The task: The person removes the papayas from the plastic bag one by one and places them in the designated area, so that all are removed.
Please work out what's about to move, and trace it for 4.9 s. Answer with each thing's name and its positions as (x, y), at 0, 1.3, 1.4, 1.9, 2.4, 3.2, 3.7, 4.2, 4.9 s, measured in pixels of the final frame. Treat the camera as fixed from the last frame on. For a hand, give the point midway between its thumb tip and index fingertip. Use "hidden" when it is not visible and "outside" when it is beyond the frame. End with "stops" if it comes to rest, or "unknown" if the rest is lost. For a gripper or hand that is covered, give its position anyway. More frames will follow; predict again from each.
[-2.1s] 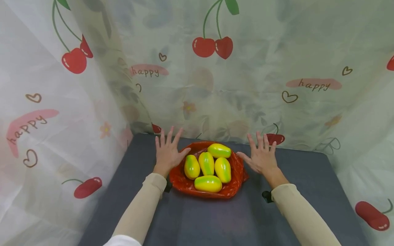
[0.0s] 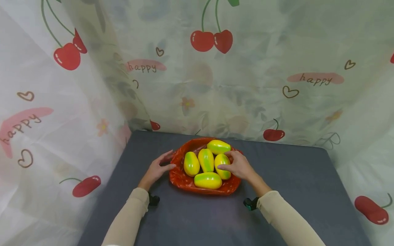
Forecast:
yellow-green papaya: (222, 167) (223, 167) (223, 166) (224, 165) (231, 167) (241, 166) (250, 161) (257, 155) (259, 155)
right hand: (221, 158) (220, 159) (220, 158) (222, 157) (228, 158) (239, 157) (248, 153) (255, 148) (257, 148)

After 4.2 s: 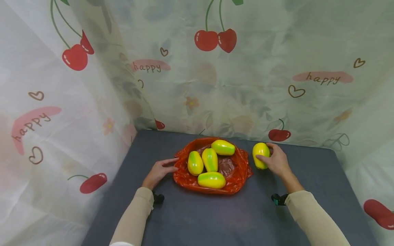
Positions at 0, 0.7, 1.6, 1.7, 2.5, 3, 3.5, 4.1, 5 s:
right hand: (260, 149) (262, 148) (264, 147) (264, 147) (267, 144) (262, 143) (251, 144) (235, 149) (223, 146)

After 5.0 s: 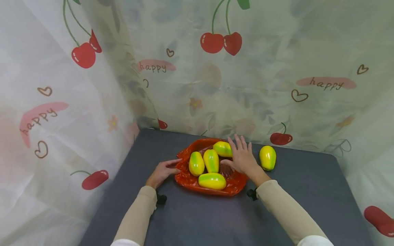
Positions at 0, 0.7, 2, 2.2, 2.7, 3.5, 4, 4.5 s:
yellow-green papaya: (224, 149) (224, 149) (222, 150) (222, 150) (223, 150) (229, 148) (234, 150) (244, 151)
right hand: (224, 148) (219, 147) (219, 147) (220, 148) (221, 148) (227, 146) (232, 146) (241, 146)

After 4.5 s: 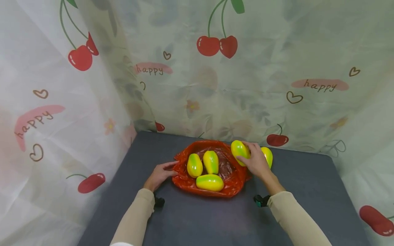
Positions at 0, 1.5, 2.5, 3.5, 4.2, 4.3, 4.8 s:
yellow-green papaya: (241, 152) (280, 156) (282, 161) stops
right hand: (238, 148) (279, 151) (281, 155) (279, 156) (275, 154) (273, 153) (264, 150)

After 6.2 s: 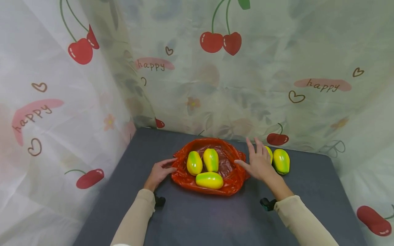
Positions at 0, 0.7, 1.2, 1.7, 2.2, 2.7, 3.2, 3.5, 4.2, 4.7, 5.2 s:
yellow-green papaya: (211, 160) (211, 160) (211, 160) (211, 160) (211, 160) (211, 160) (211, 160) (211, 160) (215, 155) (221, 152) (231, 151)
right hand: (240, 148) (220, 150) (214, 149) (212, 149) (210, 149) (209, 151) (209, 152) (209, 151) (213, 146) (220, 144) (230, 143)

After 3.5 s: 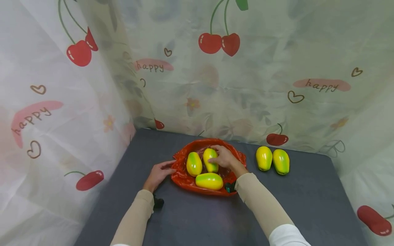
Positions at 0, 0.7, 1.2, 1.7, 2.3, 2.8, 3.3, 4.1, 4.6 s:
yellow-green papaya: (211, 161) (214, 156) (221, 153) (231, 152) (242, 153) (256, 157) (273, 160) (301, 164) (303, 172)
right hand: (209, 152) (213, 147) (220, 145) (229, 143) (241, 145) (255, 148) (271, 151) (299, 155) (301, 162)

